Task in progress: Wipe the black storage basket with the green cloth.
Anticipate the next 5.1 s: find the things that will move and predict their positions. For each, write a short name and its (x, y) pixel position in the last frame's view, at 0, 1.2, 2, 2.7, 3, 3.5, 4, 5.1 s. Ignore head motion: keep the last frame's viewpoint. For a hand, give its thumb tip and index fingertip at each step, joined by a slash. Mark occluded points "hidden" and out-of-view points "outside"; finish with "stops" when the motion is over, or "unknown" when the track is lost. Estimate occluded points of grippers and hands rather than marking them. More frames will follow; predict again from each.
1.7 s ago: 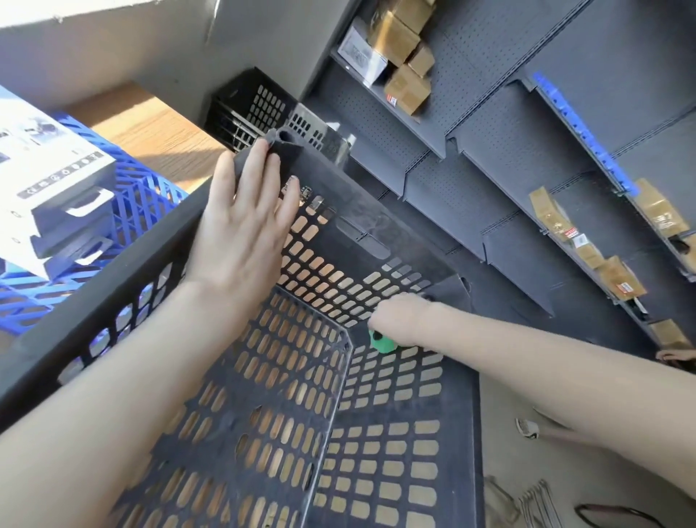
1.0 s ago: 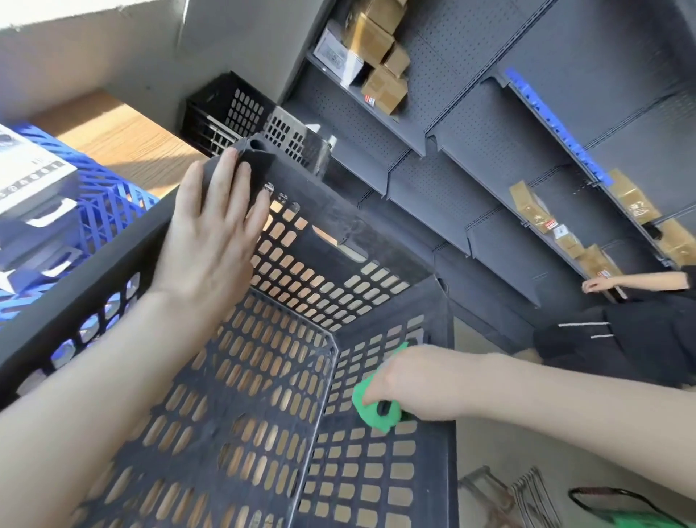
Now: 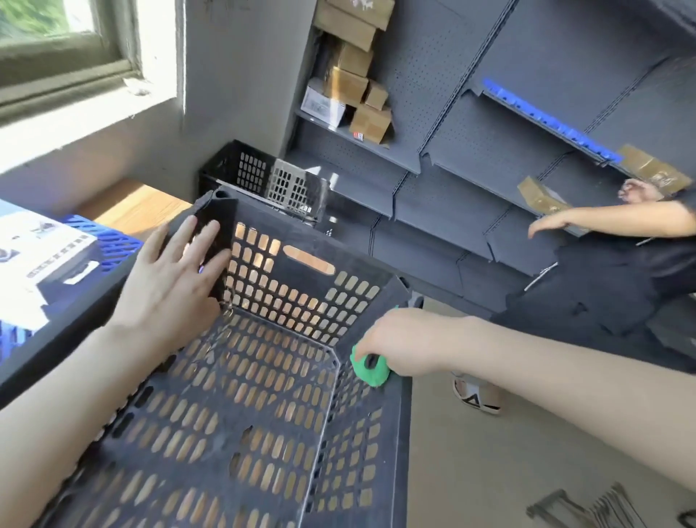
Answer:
green cloth with black trim: (371, 365) outside outside outside outside outside (47, 525) (116, 446)
left hand: (199, 309)/(211, 259) outside outside outside outside outside outside outside
right hand: (394, 348)/(363, 359) outside (73, 525)/outside outside outside (82, 502)/(51, 516) (91, 510)/(47, 524) (142, 413)/(112, 434)

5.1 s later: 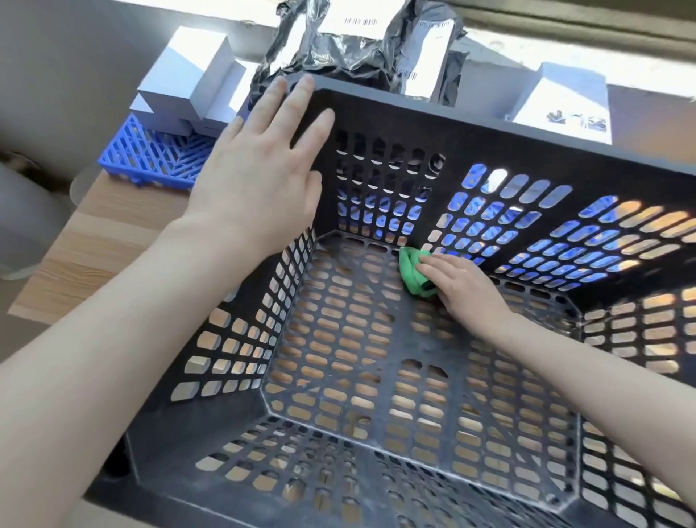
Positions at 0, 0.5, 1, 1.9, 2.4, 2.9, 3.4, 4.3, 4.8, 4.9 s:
green cloth with black trim: (416, 272) (367, 416) (374, 274) (317, 346) (358, 251) (294, 344) (316, 279) (341, 268) (346, 400) (353, 372)
right hand: (443, 281)/(425, 266) (384, 417)/(367, 414) (388, 289)/(376, 277) (331, 361)/(314, 350) (378, 252)/(368, 246) (315, 332)/(301, 331) (320, 303)/(308, 288) (351, 285)/(340, 277) (364, 402)/(351, 400) (371, 371)/(361, 370)

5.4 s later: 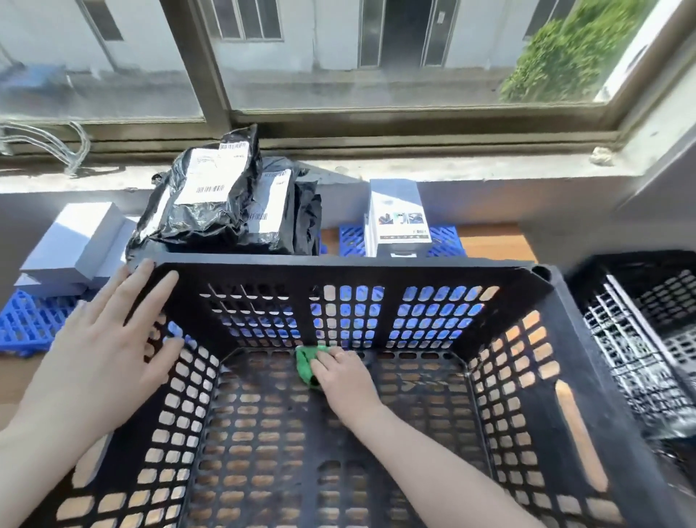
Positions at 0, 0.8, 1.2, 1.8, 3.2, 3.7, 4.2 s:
green cloth with black trim: (311, 364) (417, 366) (333, 364) (436, 363) (356, 404) (308, 424) (388, 400)
left hand: (172, 333)/(167, 273) (288, 315)/(298, 254) (293, 323)/(299, 254) (292, 321)/(299, 249) (288, 315)/(298, 246) stops
right hand: (323, 378)/(317, 381) (427, 388)/(421, 367) (325, 385)/(322, 372) (444, 378)/(440, 351) (371, 415)/(364, 407) (318, 442)/(314, 432) (399, 416)/(393, 406)

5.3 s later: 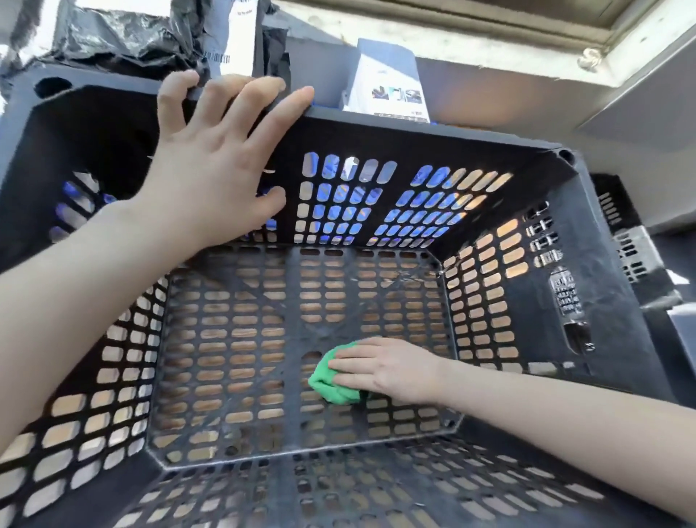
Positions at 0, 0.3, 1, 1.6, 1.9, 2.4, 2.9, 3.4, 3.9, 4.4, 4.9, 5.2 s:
green cloth with black trim: (336, 377) (362, 419) (367, 281) (393, 389) (355, 296) (414, 387) (368, 262) (447, 392) (437, 312) (423, 409) (441, 397) (448, 403)
left hand: (276, 183)/(294, 86) (275, 192)/(294, 93) (431, 171)/(484, 130) (447, 215)/(511, 189) (449, 214)/(503, 191) (477, 212)/(531, 186) (444, 211)/(480, 193) (455, 213)/(488, 196) (455, 210)/(488, 194) (467, 212)/(506, 194) (465, 212)/(505, 194) (463, 213)/(497, 192)
right hand: (361, 377)/(340, 377) (386, 424)/(370, 429) (381, 297)/(374, 275) (328, 396)/(366, 387) (322, 305)/(343, 283) (358, 396)/(404, 391) (355, 270)/(372, 256) (406, 377)/(441, 383) (417, 329)/(444, 312) (400, 408)/(411, 413) (427, 403)/(465, 417) (409, 410)/(448, 413)

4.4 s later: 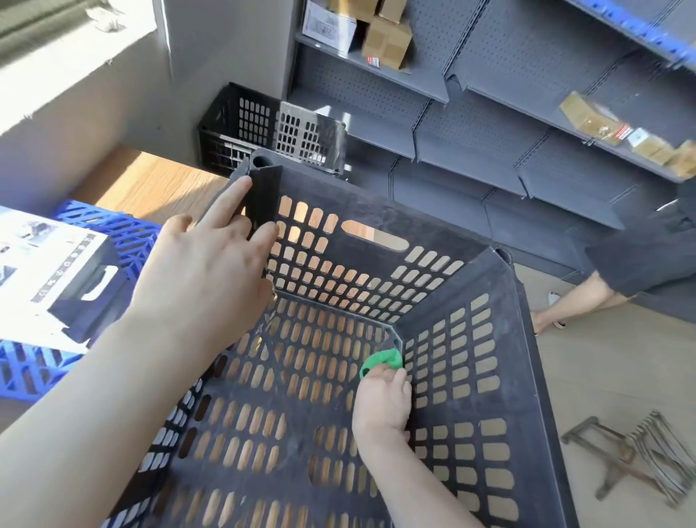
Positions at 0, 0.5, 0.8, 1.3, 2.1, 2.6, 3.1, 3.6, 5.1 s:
green cloth with black trim: (382, 364) (376, 342) (380, 338) (370, 355) (217, 430) (299, 335) (286, 413) (370, 334) (326, 400)
left hand: (266, 273)/(263, 227) (266, 276)/(263, 228) (266, 278)/(256, 233) (269, 270)/(268, 222) (254, 251)/(261, 231) (256, 251)/(258, 236) (259, 256)/(258, 242) (259, 258)/(256, 245) (273, 252)/(272, 229)
right hand: (378, 385)/(381, 374) (378, 357)/(395, 331) (376, 373)/(387, 341) (355, 373)/(372, 343) (215, 445)/(197, 434) (321, 353)/(302, 321) (275, 478)/(259, 428) (386, 346)/(377, 317) (308, 402)/(309, 383)

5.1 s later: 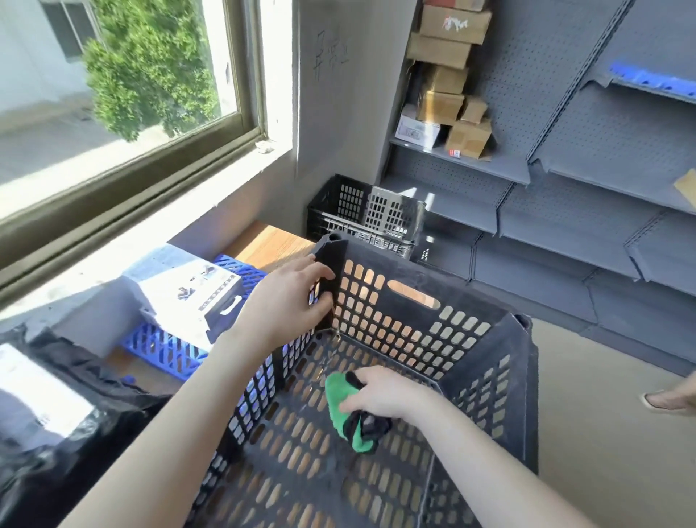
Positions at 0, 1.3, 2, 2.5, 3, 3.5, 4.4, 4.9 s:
green cloth with black trim: (355, 412) (483, 221) (406, 159) (378, 148) (381, 120) (372, 105) (358, 152) (338, 161)
left hand: (327, 292)/(331, 279) (462, 223)/(462, 212) (386, 154)/(389, 152) (352, 153)/(357, 160) (377, 141)/(352, 125) (374, 127)/(348, 111) (354, 159)/(333, 122) (326, 154)/(317, 157)
right hand: (340, 407)/(345, 398) (517, 239)/(496, 208) (408, 151)/(411, 135) (382, 126)/(384, 116) (372, 76)/(370, 73) (359, 55)/(356, 52) (360, 147)/(339, 119) (339, 149)/(336, 142)

